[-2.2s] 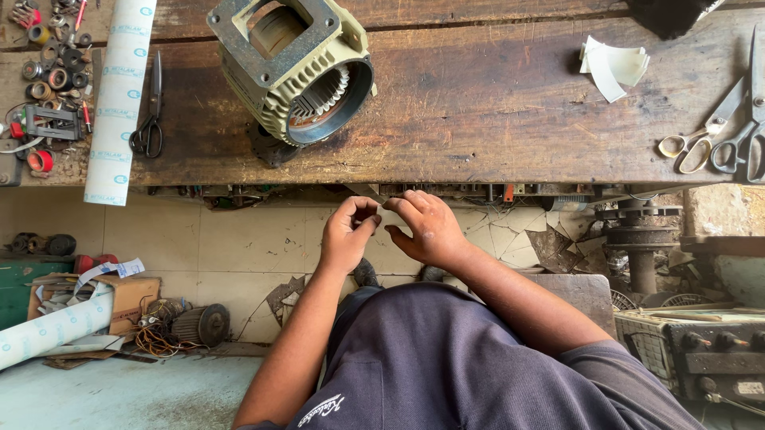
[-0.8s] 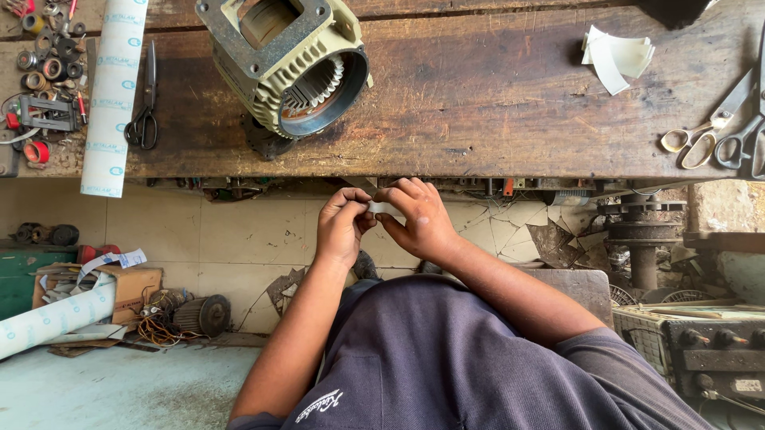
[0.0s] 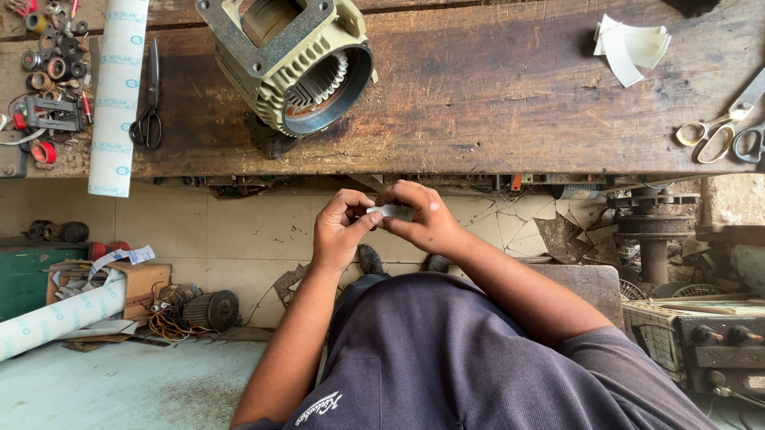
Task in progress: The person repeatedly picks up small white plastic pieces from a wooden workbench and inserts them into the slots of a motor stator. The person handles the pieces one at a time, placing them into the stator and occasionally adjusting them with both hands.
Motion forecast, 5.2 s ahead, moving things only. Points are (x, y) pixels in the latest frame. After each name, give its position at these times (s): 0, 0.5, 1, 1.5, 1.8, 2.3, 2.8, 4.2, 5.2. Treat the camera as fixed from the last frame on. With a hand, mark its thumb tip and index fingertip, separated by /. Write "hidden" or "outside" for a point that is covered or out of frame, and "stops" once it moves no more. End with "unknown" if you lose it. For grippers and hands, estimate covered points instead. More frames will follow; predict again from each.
white plastic strip: (390, 211) (384, 211) (369, 191) (351, 143) (340, 139) (339, 138) (345, 137) hidden (339, 138)
left hand: (377, 215)/(370, 207) (370, 218)/(363, 211) (353, 197)/(350, 180) (345, 194)/(346, 186) (339, 194)/(339, 190) (338, 196)/(336, 195) (339, 196)/(341, 193) (337, 190)/(339, 191) (339, 187)/(341, 186)
right hand: (382, 224)/(381, 203) (377, 222)/(376, 207) (360, 196)/(358, 182) (341, 143)/(349, 134) (329, 138)/(339, 132) (332, 138)/(335, 125) (332, 130)/(337, 120) (328, 134)/(331, 128) (331, 144)/(341, 143)

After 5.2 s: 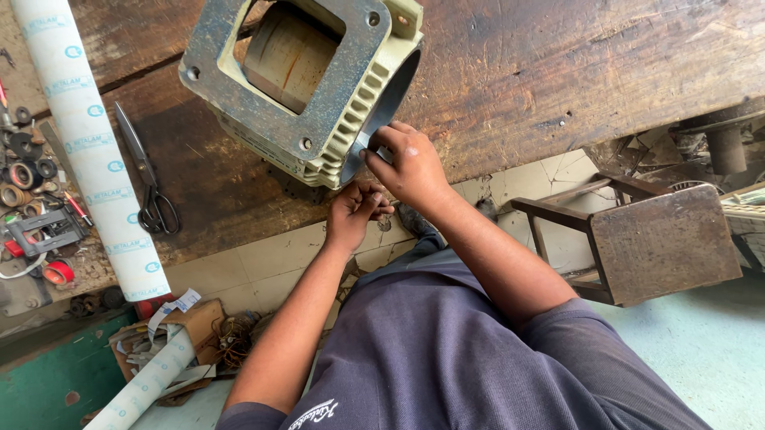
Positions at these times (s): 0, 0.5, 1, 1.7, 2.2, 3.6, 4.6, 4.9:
white plastic strip: (372, 145) (369, 146) (367, 147) (374, 143) (351, 140) (334, 140) (323, 145) (324, 141)
left hand: (378, 191)/(380, 189) (377, 190)/(378, 192) (381, 188)/(384, 186) (379, 186)/(382, 185) (366, 181)/(367, 181) (343, 182)/(351, 184) (342, 187)/(350, 189) (340, 189)/(350, 190)
right hand: (365, 155)/(375, 149) (355, 137)/(356, 129) (371, 151)/(378, 147) (369, 153)/(376, 141) (368, 155)/(363, 147) (331, 139)/(343, 136) (332, 146)/(339, 140) (332, 144)/(345, 138)

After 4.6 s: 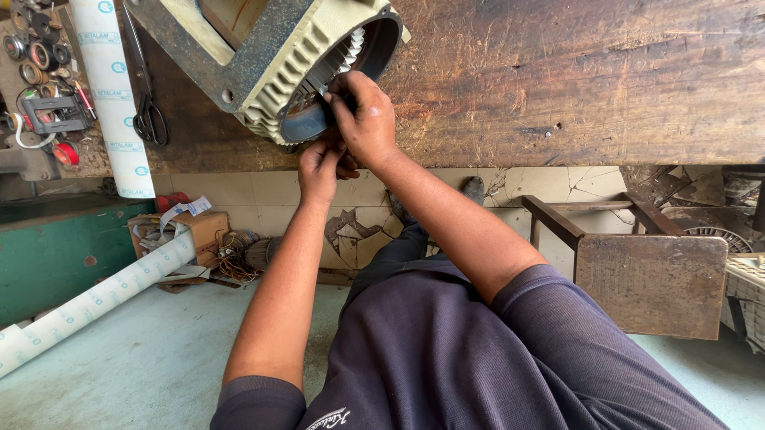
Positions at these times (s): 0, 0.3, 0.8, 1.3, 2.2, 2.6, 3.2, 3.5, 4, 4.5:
left hand: (339, 139)/(347, 143) (338, 141)/(347, 144) (342, 137)/(349, 139) (322, 143)/(324, 133) (400, 97)/(420, 84) (395, 107)/(411, 96) (262, 73)/(273, 67) (316, 191)/(330, 183) (374, 166)/(333, 89) (372, 145)/(326, 66)
right hand: (330, 96)/(338, 91) (331, 94)/(345, 90) (340, 99)/(354, 92) (342, 158)/(329, 146) (349, 40)/(358, 36) (360, 42)/(369, 52) (456, 163)/(472, 160) (402, 127)/(409, 117) (345, 72)/(355, 67) (335, 65)/(348, 60)

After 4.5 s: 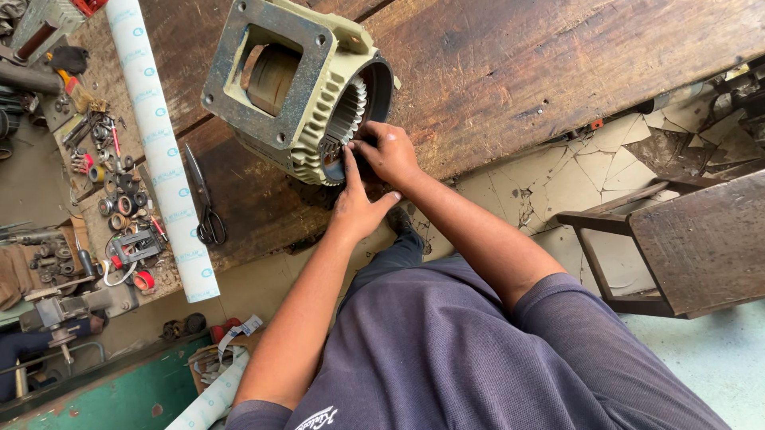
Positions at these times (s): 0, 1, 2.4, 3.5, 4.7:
left hand: (396, 197)/(340, 146) (371, 238)/(376, 214) (406, 143)/(422, 135) (382, 155)/(395, 143) (260, 184)/(264, 174)
right hand: (348, 139)/(357, 133) (369, 190)/(369, 181) (352, 106)/(366, 100) (298, 100)/(305, 91) (435, 27)/(441, 11)

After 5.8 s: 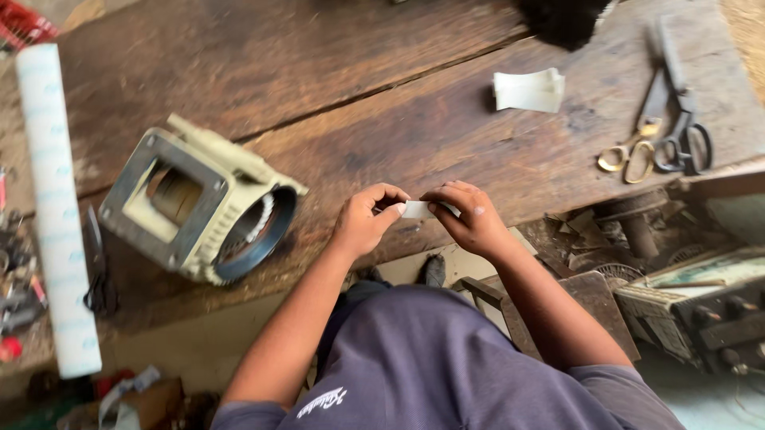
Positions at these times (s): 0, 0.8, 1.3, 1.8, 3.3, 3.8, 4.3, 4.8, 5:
white plastic strip: (415, 209) (336, 270) (306, 307) (310, 302) (341, 282) stops
left hand: (402, 207)/(405, 200) (343, 256)/(342, 250) (335, 278)/(332, 272) (334, 279)/(332, 274) (344, 261)/(342, 259) (343, 265)/(340, 257) (344, 268)/(340, 259) stops
right hand: (434, 207)/(428, 199) (357, 277)/(346, 252) (337, 305)/(324, 281) (339, 299)/(331, 273) (359, 282)/(347, 259) stops

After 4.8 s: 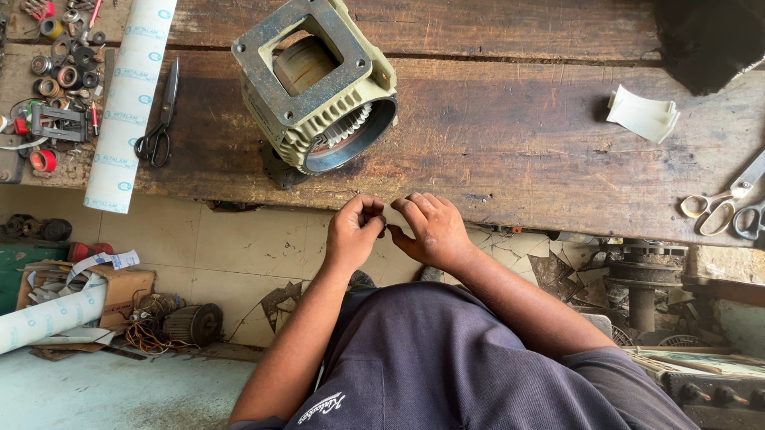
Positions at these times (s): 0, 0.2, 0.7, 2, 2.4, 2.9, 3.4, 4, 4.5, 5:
left hand: (381, 219)/(383, 209) (382, 216)/(383, 212) (380, 216)/(384, 212) (363, 215)/(361, 210) (368, 221)/(363, 203) (393, 217)/(392, 207) (388, 223)/(386, 216) (381, 218)/(381, 213) (381, 222)/(380, 215) (377, 224)/(377, 220)
right hand: (395, 232)/(396, 203) (396, 232)/(395, 206) (396, 233)/(397, 205) (414, 215)/(413, 203) (423, 203)/(421, 187) (401, 221)/(409, 190) (404, 227)/(398, 210) (398, 238)/(391, 209) (394, 238)/(391, 211) (392, 240)/(386, 215)

